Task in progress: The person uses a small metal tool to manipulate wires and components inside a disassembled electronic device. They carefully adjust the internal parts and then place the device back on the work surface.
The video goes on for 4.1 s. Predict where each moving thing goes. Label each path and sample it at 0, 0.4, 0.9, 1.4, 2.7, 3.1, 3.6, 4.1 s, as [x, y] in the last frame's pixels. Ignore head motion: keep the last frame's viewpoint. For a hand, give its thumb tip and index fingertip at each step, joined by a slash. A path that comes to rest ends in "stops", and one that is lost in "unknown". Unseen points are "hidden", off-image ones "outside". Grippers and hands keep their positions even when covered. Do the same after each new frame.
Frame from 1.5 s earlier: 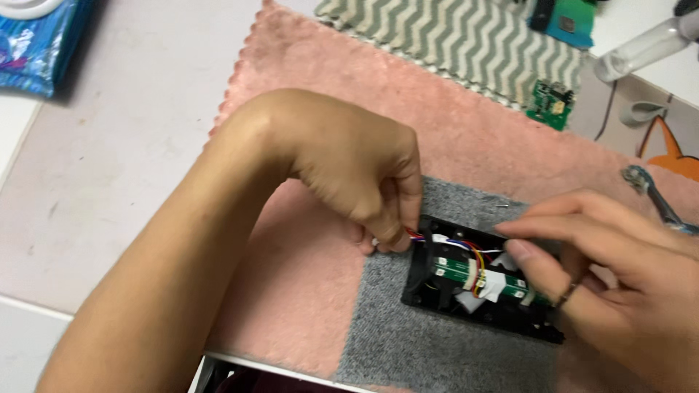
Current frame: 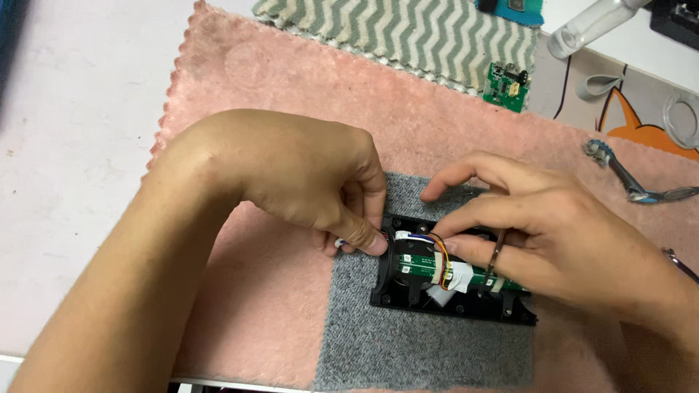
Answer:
open black electronic device with green circuit board and wires: [453, 273] [454, 273] [453, 273] [452, 275] [454, 274] [453, 272] [459, 271] [479, 276]
small metal precision screwdriver: [495, 255] [490, 275] [519, 272] [487, 274] [505, 281] [497, 278] [505, 271] [559, 244]
left hand: [377, 256]/[356, 255] [373, 259]/[361, 254] [371, 252]/[358, 254] [370, 258]/[362, 254] [373, 251]/[360, 260] [365, 246]/[363, 256] [376, 240]/[381, 245] [429, 234]/[439, 229]
right hand: [450, 245]/[435, 245] [457, 259]/[459, 258] [468, 248]/[461, 244] [436, 244]/[432, 234] [444, 244]/[437, 233] [437, 243]/[434, 246] [448, 240]/[443, 239] [526, 246]/[518, 218]

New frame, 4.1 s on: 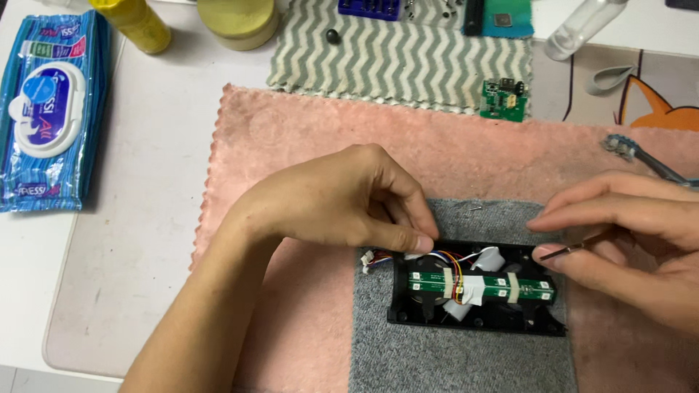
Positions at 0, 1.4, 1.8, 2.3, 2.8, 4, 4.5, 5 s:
small metal precision screwdriver: [573, 248] [559, 142] [499, 348] [492, 351] [500, 370] [608, 212] [468, 5] outside
left hand: [425, 252]/[437, 246] [463, 282]/[476, 259] [455, 275]/[467, 268] [454, 277]/[462, 273] [460, 284]/[469, 265] [457, 297]/[495, 235] [452, 299]/[501, 218] [465, 293]/[499, 209]
right hand: [541, 252]/[527, 225] [525, 152]/[512, 141] [479, 310]/[471, 278] [462, 324]/[456, 281] [484, 340]/[454, 304] [590, 229]/[570, 205] [458, 10]/[455, 11] [424, 2]/outside

